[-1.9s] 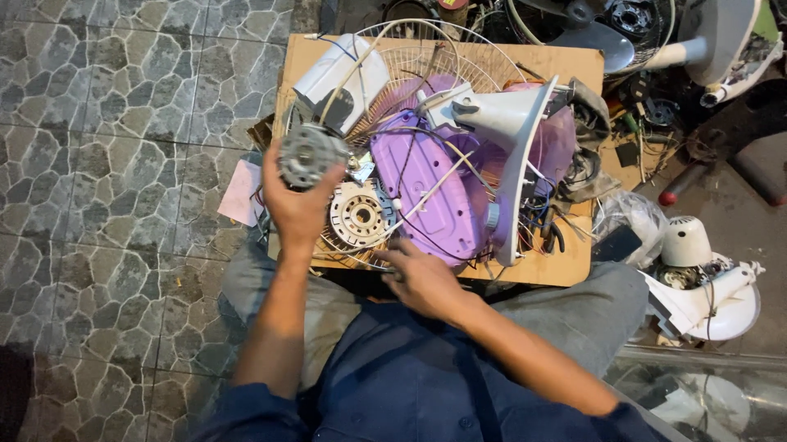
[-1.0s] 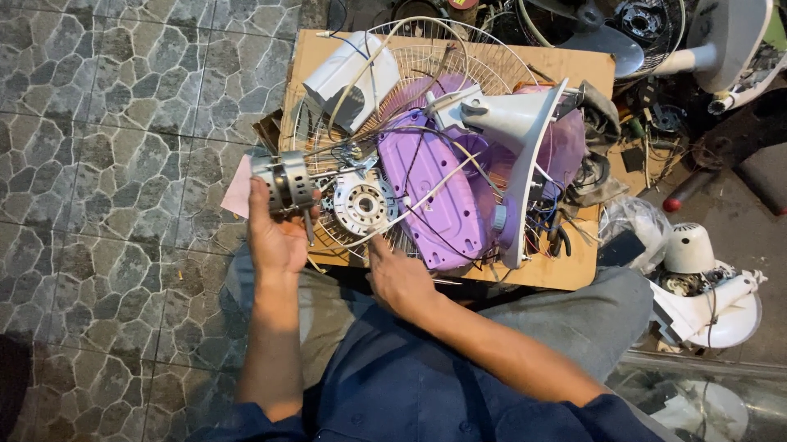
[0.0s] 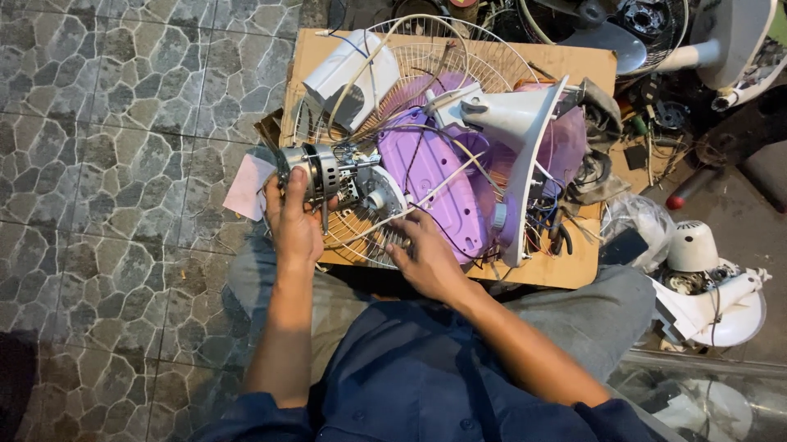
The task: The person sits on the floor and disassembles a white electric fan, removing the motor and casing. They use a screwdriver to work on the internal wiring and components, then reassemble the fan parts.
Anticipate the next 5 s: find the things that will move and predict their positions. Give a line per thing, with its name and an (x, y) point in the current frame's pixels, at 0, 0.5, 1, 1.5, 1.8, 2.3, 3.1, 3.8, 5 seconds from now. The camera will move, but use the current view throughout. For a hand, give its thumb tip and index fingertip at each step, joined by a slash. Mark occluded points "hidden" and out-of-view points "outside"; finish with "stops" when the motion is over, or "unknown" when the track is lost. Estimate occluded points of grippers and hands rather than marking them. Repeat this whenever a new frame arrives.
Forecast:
metal fan motor: (310, 172) (286, 185) (292, 186) (294, 186) (303, 179) (371, 165) (359, 180) stops
round white perforated plate: (382, 196) (391, 200) (398, 217) (381, 218) (379, 217) (395, 221) (395, 221) (395, 221) hidden
white fan base with wiring: (524, 141) (524, 141) (524, 141) (524, 141) (524, 141) (524, 141) (545, 125) (451, 140) (407, 164)
left hand: (292, 172)/(288, 172) (266, 182)/(266, 185) (272, 184)/(274, 187) (273, 186)/(272, 185) (333, 187)/(278, 169) (387, 191)/(350, 143) (377, 196)/(335, 157) (403, 204)/(394, 185) (409, 192)/(395, 152)
right hand: (388, 250)/(392, 222) (403, 243)/(407, 214) (418, 233)/(430, 203) (407, 246)/(407, 213) (403, 266)/(398, 228) (468, 257)/(466, 228) (536, 186)/(546, 168) (454, 236)/(463, 215) (487, 241)/(487, 221)

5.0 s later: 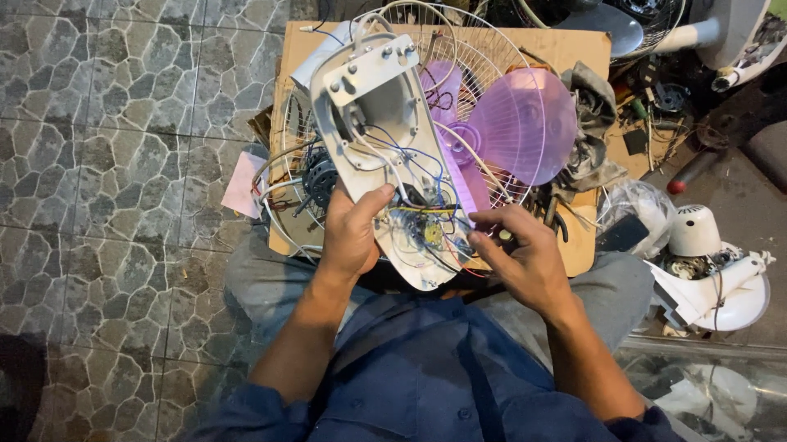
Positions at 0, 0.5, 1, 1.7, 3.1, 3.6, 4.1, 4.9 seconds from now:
white fan base with wiring: (387, 160) (409, 167) stops
screwdriver: hidden (550, 219) (510, 213) (484, 221) (463, 209) (460, 207) stops
left hand: (390, 189)/(375, 148) (402, 188)/(399, 158) (404, 196)/(398, 173) (406, 210)/(407, 196) (398, 208)/(402, 197) stops
right hand: (469, 236)/(469, 215) (530, 204)/(525, 179) (530, 220)/(538, 208) (497, 225)/(508, 218) (470, 215)/(478, 205) (483, 203)/(474, 203) (470, 213)/(464, 206) (473, 206)/(468, 201)

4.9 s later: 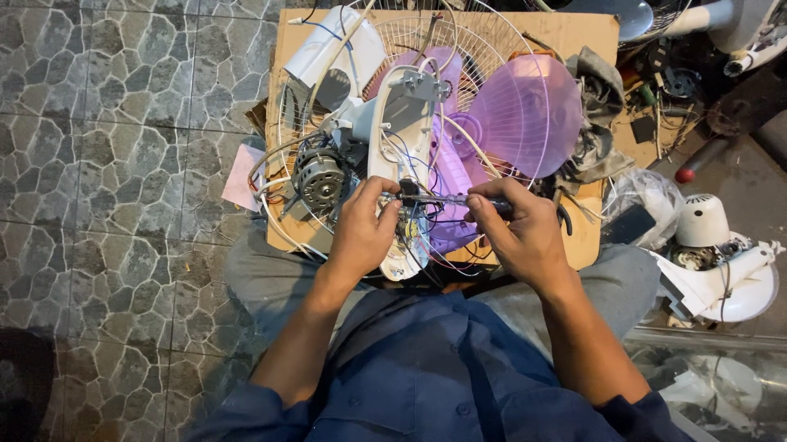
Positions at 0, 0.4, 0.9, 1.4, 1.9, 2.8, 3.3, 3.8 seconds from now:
left hand: (394, 202)/(397, 191) (394, 202)/(398, 192) (395, 204)/(398, 170) (404, 208)/(406, 172) (405, 209)/(405, 177) (405, 210)/(405, 177) (407, 210)/(408, 175) (406, 211)/(402, 176)

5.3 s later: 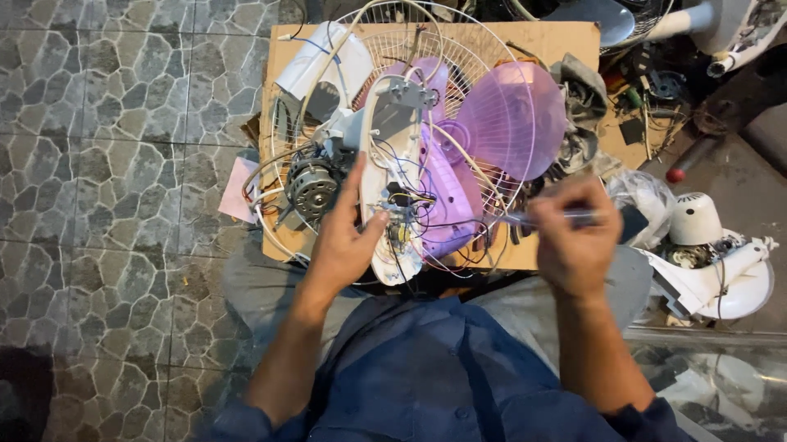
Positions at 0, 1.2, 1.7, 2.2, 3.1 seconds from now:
screwdriver: (547, 219) (535, 241) (506, 237) (503, 222) (478, 205)
left hand: (384, 217)/(365, 162) (375, 227)/(357, 199) (455, 264)/(464, 257) (441, 254)/(427, 233) (343, 116)/(385, 120)
right hand: (535, 199)/(552, 210) (502, 247)/(502, 247) (486, 251)/(488, 250) (475, 232)/(470, 216) (438, 229)/(460, 206)

